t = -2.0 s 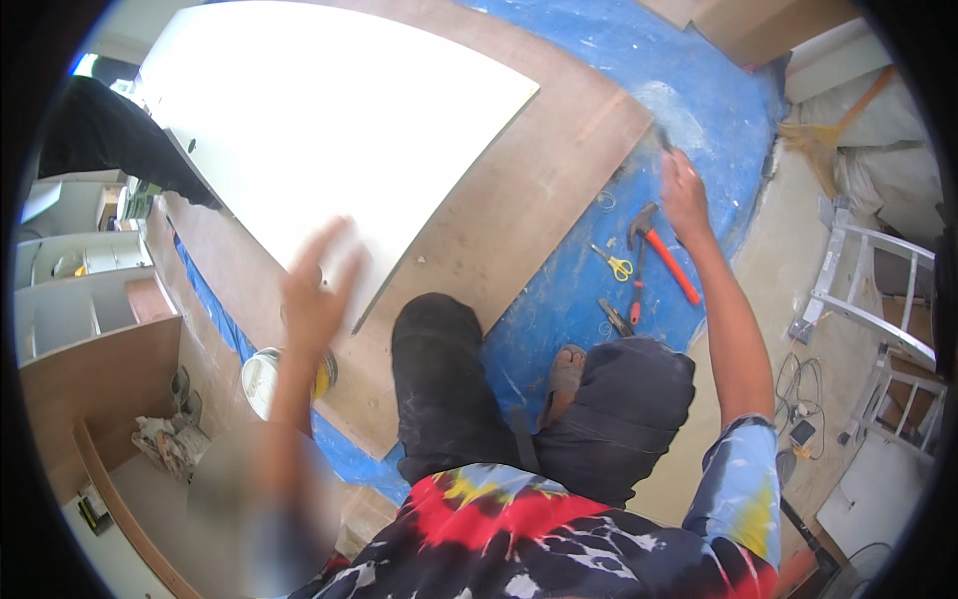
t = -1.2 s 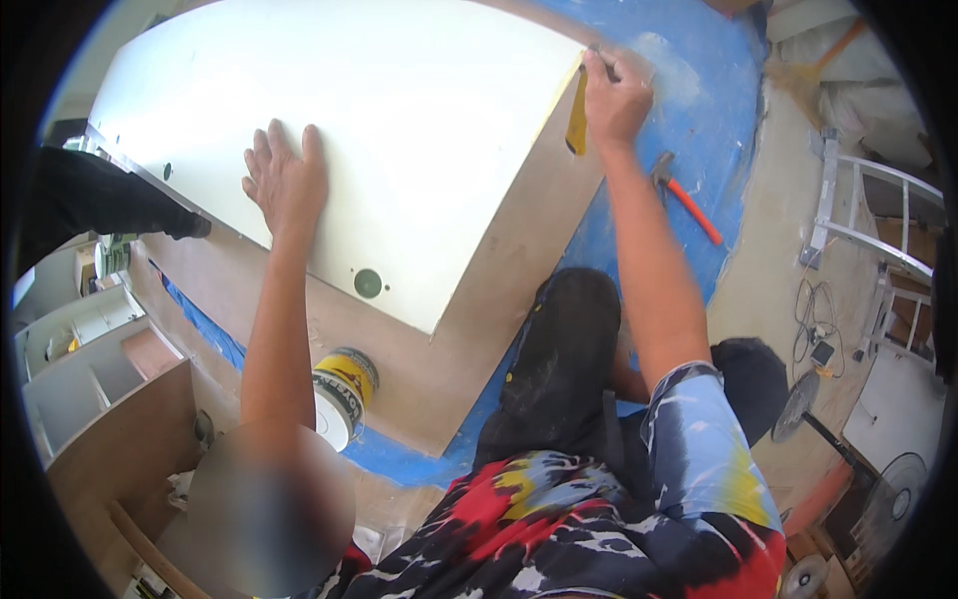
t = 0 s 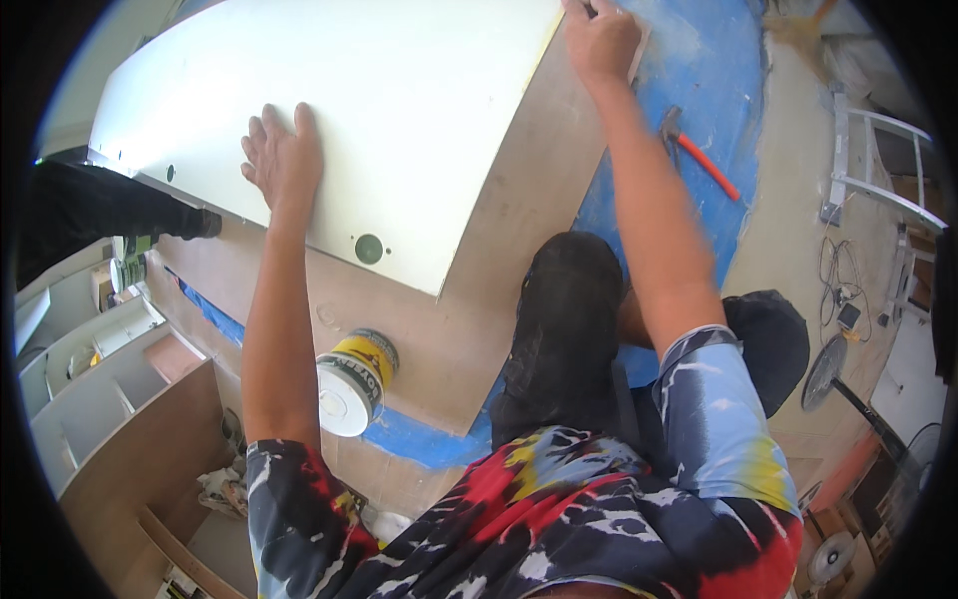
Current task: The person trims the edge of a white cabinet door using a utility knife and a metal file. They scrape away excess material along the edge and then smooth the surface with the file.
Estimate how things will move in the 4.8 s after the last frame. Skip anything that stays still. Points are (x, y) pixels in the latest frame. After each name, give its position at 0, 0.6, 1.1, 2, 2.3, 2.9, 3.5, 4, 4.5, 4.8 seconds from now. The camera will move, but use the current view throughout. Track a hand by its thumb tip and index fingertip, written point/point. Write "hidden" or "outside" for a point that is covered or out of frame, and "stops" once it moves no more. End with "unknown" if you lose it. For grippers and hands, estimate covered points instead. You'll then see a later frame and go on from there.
yellow utility knife: (588, 30) (496, 315) (576, 73) (575, 59) (575, 55) (582, 60) (590, 67) (599, 69) (597, 64) (569, 71)
right hand: outside/(576, 2) (442, 316)/(431, 299) (573, 15)/(573, 20) (498, 164)/(492, 153) (557, 24)/(565, 25) (502, 154)/(498, 146) (579, 12)/(585, 15) outside outside (552, 41)/(563, 38)

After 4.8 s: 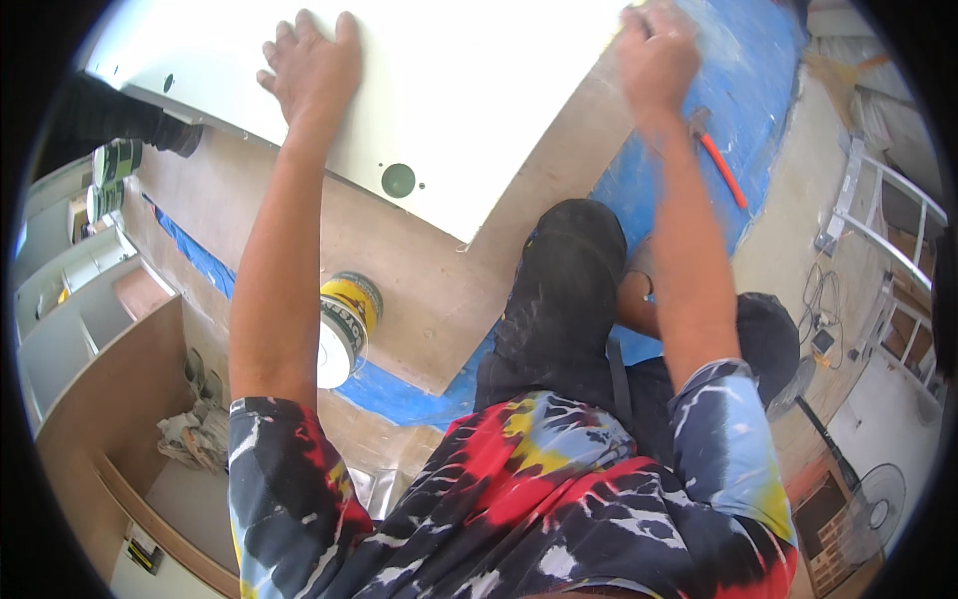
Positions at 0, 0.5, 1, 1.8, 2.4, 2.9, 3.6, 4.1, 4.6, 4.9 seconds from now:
yellow utility knife: (641, 48) (647, 137) (646, 190) stops
metal file with red and black handle: (706, 181) (706, 181) (706, 181) (705, 222) (535, 256) (516, 206) (535, 230) (510, 184) (527, 128) (531, 118)
left hand: (344, 20)/(295, 14) (334, 19)/(290, 13) (306, 29)/(266, 24) (344, 12)/(295, 13) (355, 39)/(303, 38) (359, 34)/(308, 34) (350, 34)/(301, 35) (356, 35)/(311, 33) stops
right hand: (622, 15)/(632, 16) (474, 296)/(465, 277) (662, 159)/(664, 156) (701, 230)/(686, 228) (563, 288)/(579, 290) (549, 244)/(570, 247) (556, 257)/(575, 260) (547, 229)/(571, 234) (542, 185)/(565, 191) (545, 192)/(567, 196)

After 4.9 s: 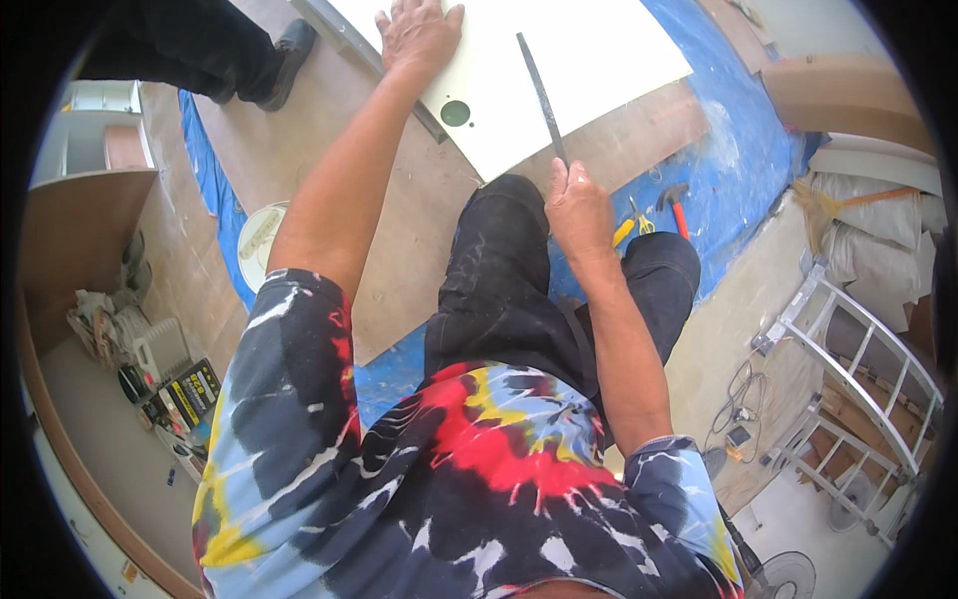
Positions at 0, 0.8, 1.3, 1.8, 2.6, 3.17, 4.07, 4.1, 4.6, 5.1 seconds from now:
metal file with red and black handle: (554, 132) (518, 206) (530, 151) (512, 196) (543, 144) (507, 159) (505, 201) (514, 169) (609, 276) (635, 247)
left hand: (458, 7)/outside (448, 7)/outside (446, 9)/outside (443, 10)/outside (443, 7)/outside (441, 8)/outside (442, 12)/outside (447, 15)/outside (517, 135)/(498, 77) (482, 236)/(466, 187)
right hand: (545, 187)/(557, 201) (529, 229)/(544, 242) (529, 206)/(546, 220) (529, 223)/(545, 237) (533, 195)/(550, 211) (521, 198)/(537, 215) (513, 225)/(531, 238) (524, 212)/(540, 227) (604, 276)/(592, 296) (624, 253)/(606, 276)

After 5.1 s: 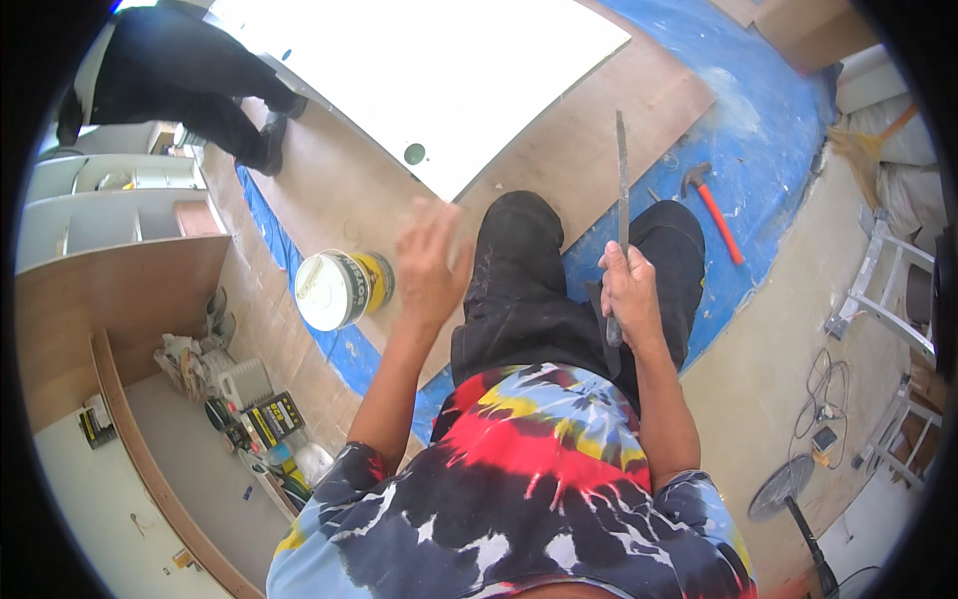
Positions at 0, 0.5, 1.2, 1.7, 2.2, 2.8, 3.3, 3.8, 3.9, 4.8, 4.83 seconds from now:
metal file with red and black handle: (623, 232) (610, 233) (551, 241) (518, 302) (517, 233) (493, 198) (491, 185) (502, 219) (504, 226) (487, 220) (488, 205)
left hand: (474, 251)/(451, 211) (469, 232)/(450, 186) (485, 269)/(484, 253) (424, 184)/(456, 190) (402, 104)/(350, 98) (417, 96)/(359, 101) (413, 105)/(363, 103) (410, 110)/(363, 104) stops
right hand: (612, 241)/(604, 270) (598, 248)/(594, 274) (567, 270)/(558, 308) (551, 307)/(561, 354) (534, 266)/(543, 263) (512, 229)/(533, 236) (510, 217)/(533, 225) (513, 234)/(538, 241) (513, 243)/(540, 250) (505, 226)/(531, 237) (509, 214)/(535, 225)

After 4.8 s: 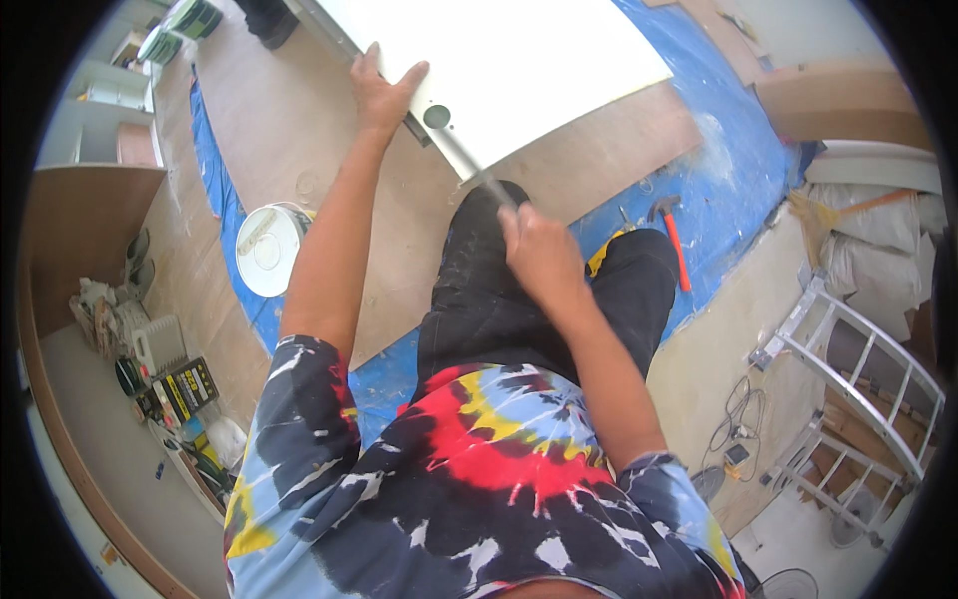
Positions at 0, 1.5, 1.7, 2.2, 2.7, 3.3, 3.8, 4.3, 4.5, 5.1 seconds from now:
metal file with red and black handle: (491, 189) (539, 194) (589, 124) (556, 208) (561, 156) (553, 180) (564, 168) (579, 168) (613, 126) (582, 151)
left hand: (430, 64)/(377, 45) (491, 59)/(458, 31) (498, 59)/(466, 29) unknown
right hand: (514, 204)/(532, 221) (557, 203)/(565, 213) (580, 162)/(585, 173) (568, 208)/(573, 217) (563, 187)/(571, 193) (568, 185)/(577, 201) (571, 191)/(581, 210) (583, 191)/(591, 210) (611, 143)/(613, 167) (587, 174)/(593, 198)

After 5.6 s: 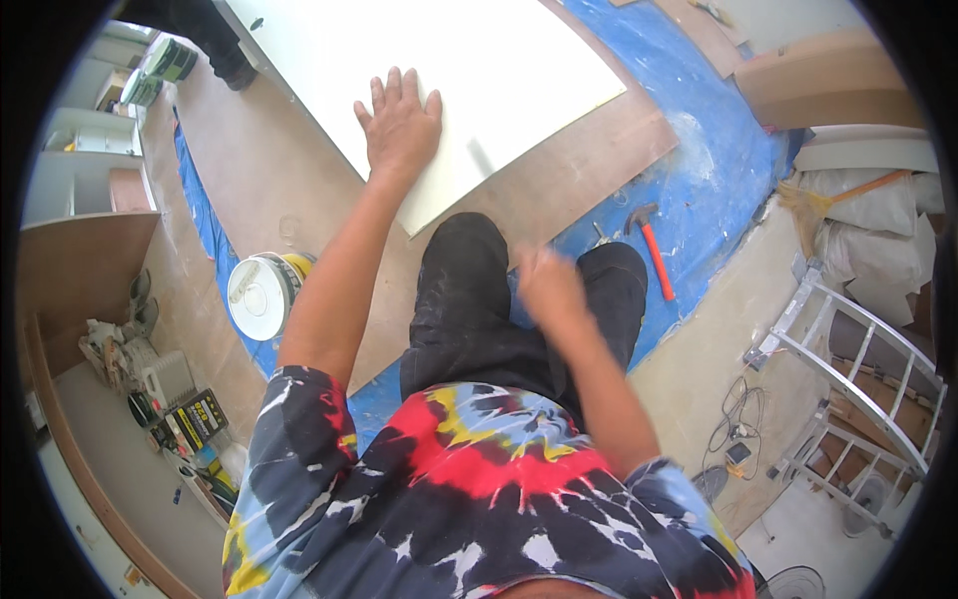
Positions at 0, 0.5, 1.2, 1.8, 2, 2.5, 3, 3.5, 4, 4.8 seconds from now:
metal file with red and black handle: (515, 226) (684, 263) (557, 134) (522, 221) (537, 173) (544, 151) (514, 216) (594, 151) (669, 310) (576, 168)
left hand: (433, 95)/(405, 71) (591, 234)/(585, 199) (445, 92)/(412, 65) (440, 92)/(406, 67) (445, 92)/(413, 67) (444, 90)/(414, 64) unknown
right hand: (523, 251)/(532, 263) (666, 272)/(658, 262) (550, 175)/(558, 189) (534, 225)/(545, 236) (548, 187)/(556, 201) (546, 187)/(557, 203) (531, 235)/(545, 245) (590, 181)/(590, 189) (667, 305)/(660, 298) (581, 176)/(587, 181)

